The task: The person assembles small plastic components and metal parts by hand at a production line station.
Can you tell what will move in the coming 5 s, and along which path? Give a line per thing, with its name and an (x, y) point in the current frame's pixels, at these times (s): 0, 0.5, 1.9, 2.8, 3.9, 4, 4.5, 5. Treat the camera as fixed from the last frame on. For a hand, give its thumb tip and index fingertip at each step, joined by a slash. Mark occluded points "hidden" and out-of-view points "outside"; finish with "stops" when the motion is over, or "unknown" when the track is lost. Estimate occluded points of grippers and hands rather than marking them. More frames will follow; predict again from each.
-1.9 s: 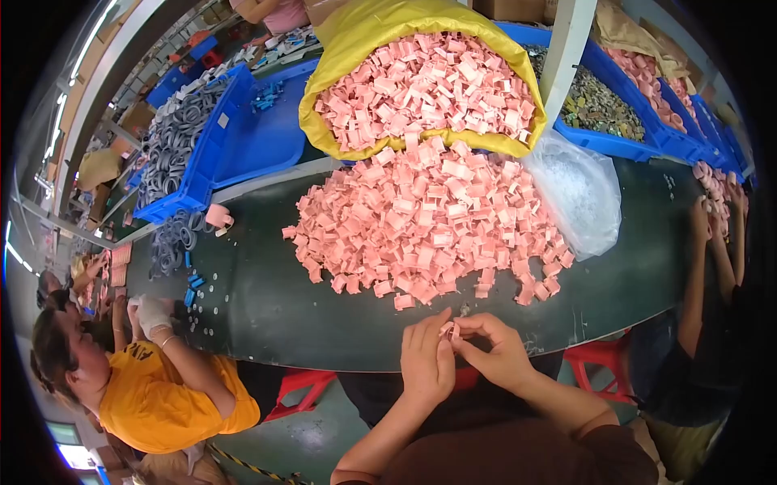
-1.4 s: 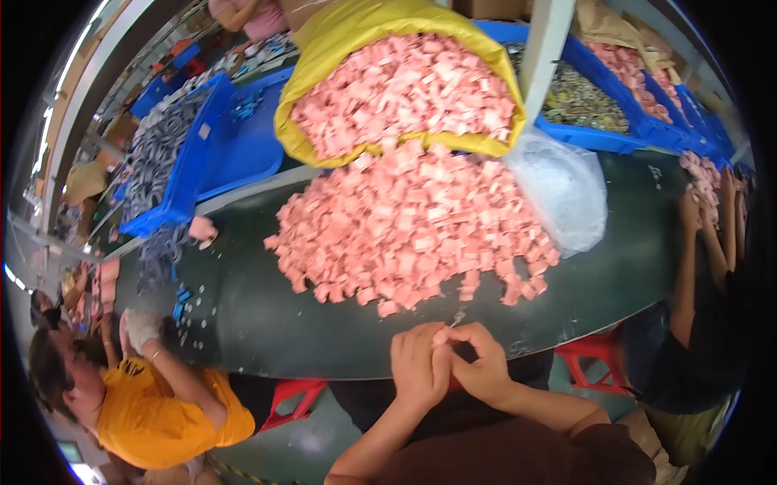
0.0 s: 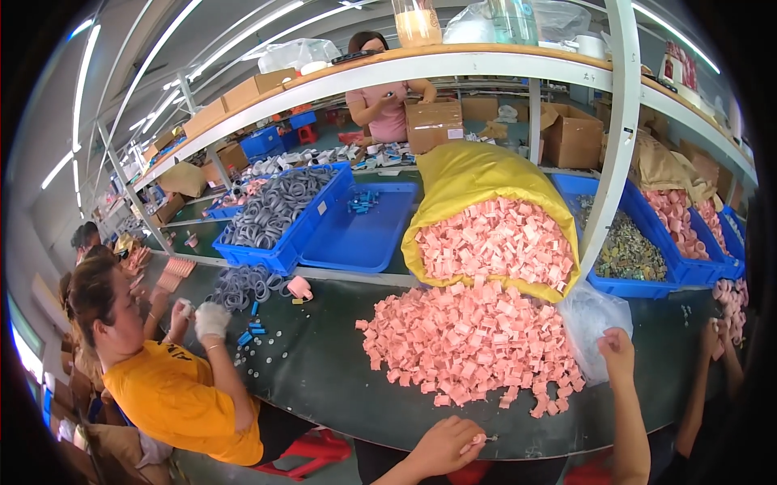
pink round housing with wired circuit board: (472, 444) (477, 447) (477, 451) (329, 378) (256, 303) stops
pink round housing with wired circuit board: hidden hidden (628, 384) (628, 384) (482, 437) (474, 442) (474, 443) (479, 431)
left hand: (480, 444)/(481, 436) (489, 447)/(483, 440) (489, 448)/(486, 436) (334, 404)/(320, 386) (493, 449)/(484, 417) (481, 447)/(472, 419) (484, 451)/(484, 430) (467, 435)/(475, 428)
right hand: (601, 342)/(604, 339) (497, 446)/(492, 438) (492, 441)/(492, 438) (596, 393)/(602, 383) (476, 462)/(493, 420) (478, 464)/(489, 419) (479, 446)/(482, 435) (486, 435)/(486, 428)

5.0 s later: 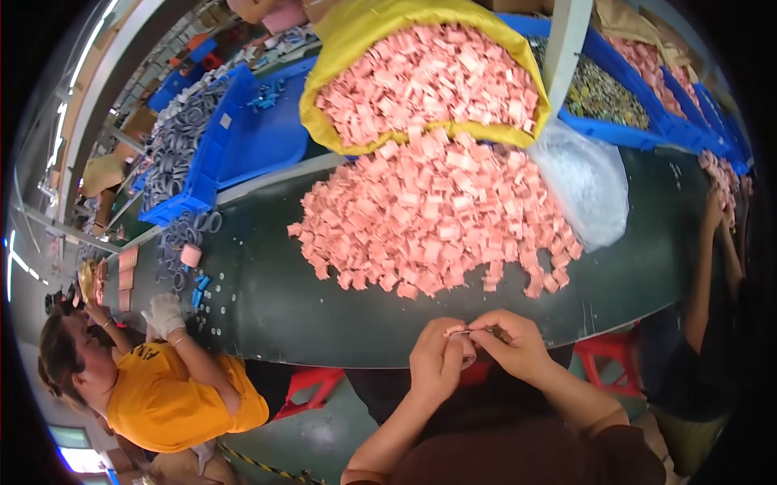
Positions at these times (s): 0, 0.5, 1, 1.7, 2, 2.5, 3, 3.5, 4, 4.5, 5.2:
pink round housing with wired circuit board: (464, 348) (467, 349) (461, 354) (452, 348) (457, 345) (456, 343) (455, 349) (465, 364) (480, 344) (477, 355) (474, 358)
small pink plastic clip: (489, 285) (489, 285) (489, 290) (502, 312) (463, 336) (458, 337) (450, 341) (451, 336) (470, 335) (481, 338) (480, 344)
left hand: (454, 339)/(461, 327) (467, 346)/(466, 336) (456, 343)/(458, 336) (450, 340)/(453, 332) (453, 338)/(452, 317) (453, 346)/(455, 320) (458, 344)/(457, 326) (450, 340)/(459, 334) (473, 341)/(470, 331) (481, 347)/(477, 334) (482, 350)/(476, 342)
right hand: (477, 336)/(474, 326) (478, 345)/(477, 338) (488, 296)/(494, 283) (502, 325)/(501, 300) (469, 353)/(464, 330) (464, 352)/(463, 331) (465, 352)/(463, 332) (473, 341)/(471, 333) (590, 209)/(593, 203) (598, 196)/(600, 198) (495, 338)/(494, 330)

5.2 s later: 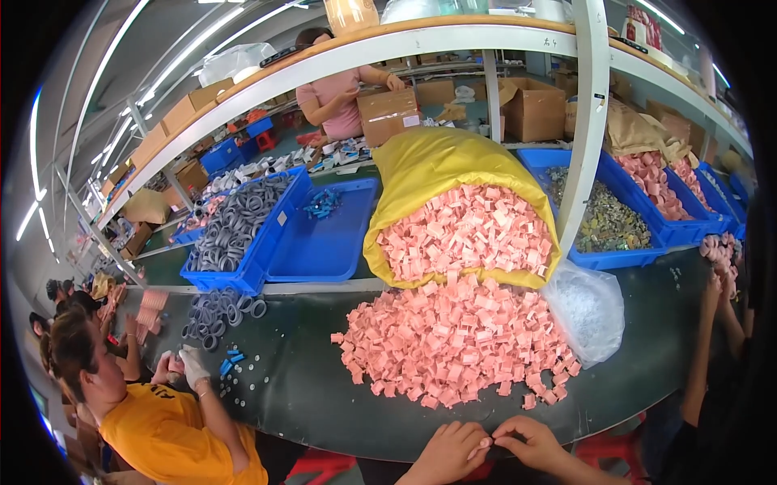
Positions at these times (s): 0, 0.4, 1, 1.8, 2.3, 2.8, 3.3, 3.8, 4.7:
pink round housing with wired circuit board: (481, 447) (476, 451) (481, 446) (481, 451) (480, 447) (475, 451) (470, 454) (430, 455) (226, 341)
left hand: (487, 447)/(483, 441) (483, 449)/(482, 435) (481, 444)/(483, 424) (485, 446)/(486, 428) (485, 445)/(483, 425) (487, 445)/(483, 435) (484, 444)/(478, 439) (432, 447)/(434, 440) (438, 429)/(439, 424)
right hand: (500, 438)/(499, 433) (487, 449)/(486, 443) (482, 442)/(481, 435) (494, 443)/(493, 441) (485, 441)/(483, 435) (490, 437)/(485, 433) (484, 442)/(486, 437) (479, 444)/(480, 431) (526, 422)/(528, 419)

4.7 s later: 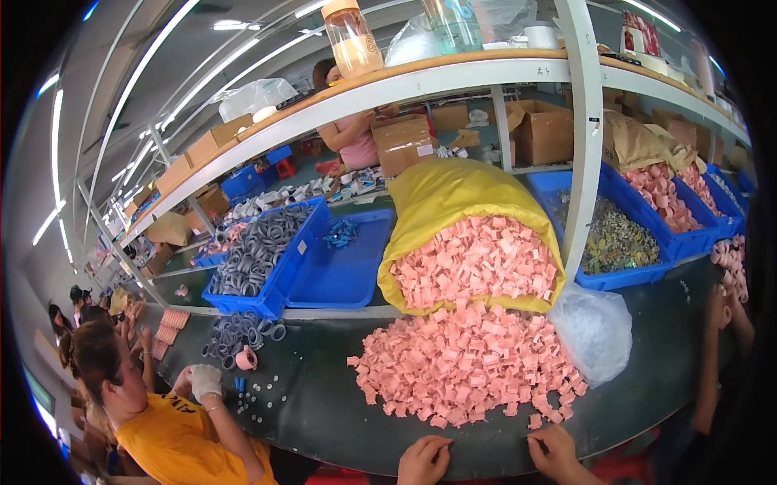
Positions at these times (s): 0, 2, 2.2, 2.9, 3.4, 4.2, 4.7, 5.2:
left hand: (446, 446)/(447, 442) outside outside unknown

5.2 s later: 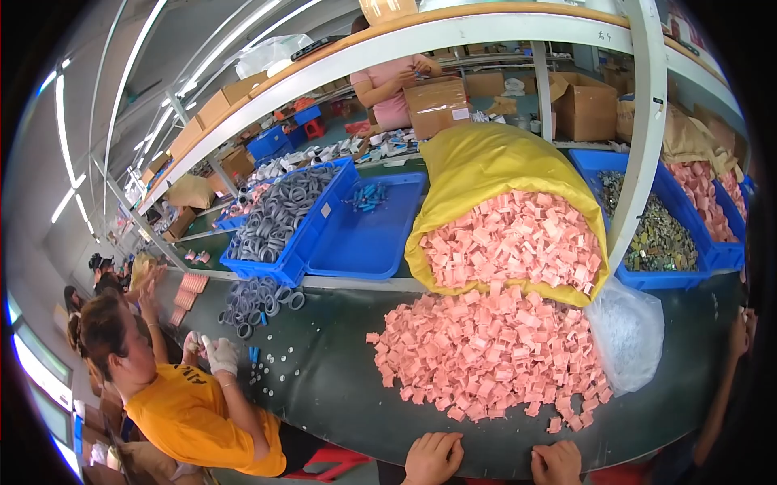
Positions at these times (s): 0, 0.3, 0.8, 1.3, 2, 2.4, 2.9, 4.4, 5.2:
pink round housing with wired circuit board: hidden hidden hidden hidden hidden (660, 400) (660, 400) (500, 468) (498, 471)
left hand: (459, 441)/(458, 438) (459, 442)/(458, 438) (459, 442)/(458, 439) (458, 442)/(457, 438) (459, 442)/(458, 439) (459, 443)/(458, 440) (457, 441)/(456, 439) (509, 470)/(504, 444) (507, 468)/(510, 450)
right hand: (536, 456)/(538, 452) (537, 455)/(539, 451) (535, 456)/(537, 452) (535, 455)/(538, 452) (534, 456)/(538, 453) (535, 457)/(538, 452) (534, 458)/(537, 452) (493, 480)/(507, 445) (514, 476)/(517, 471)

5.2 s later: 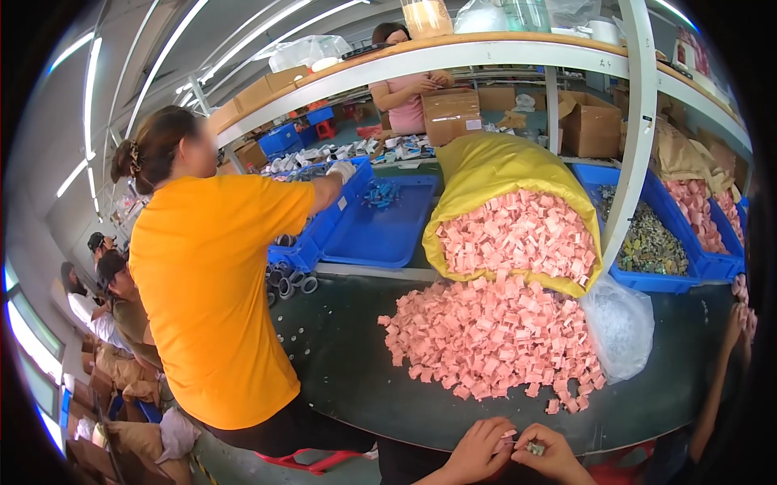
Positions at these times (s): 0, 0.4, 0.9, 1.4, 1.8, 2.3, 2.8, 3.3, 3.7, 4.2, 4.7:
pink round housing with wired circuit board: (503, 444) (495, 440) (495, 445) (497, 439) (502, 436) (494, 433) (491, 432) (499, 423) (501, 423) (503, 424) (511, 423)
left hand: (508, 446)/(512, 429) (502, 439)/(503, 430) (503, 442)/(503, 433) (506, 435)/(504, 429) (509, 432)/(507, 430) (480, 423)/(487, 424) (482, 420)/(489, 422) (496, 426)/(498, 417) (496, 427)/(498, 408) (498, 432)/(502, 415) (511, 429)/(510, 415)
right hand: (516, 452)/(518, 448) (516, 435)/(516, 435) (513, 440)/(513, 439) (513, 435)/(516, 432) (514, 438)/(514, 434) (564, 411)/(567, 397) (581, 412)/(578, 399) (506, 440)/(506, 422) (503, 433)/(505, 419) (502, 437)/(507, 421) (515, 432)/(519, 417)

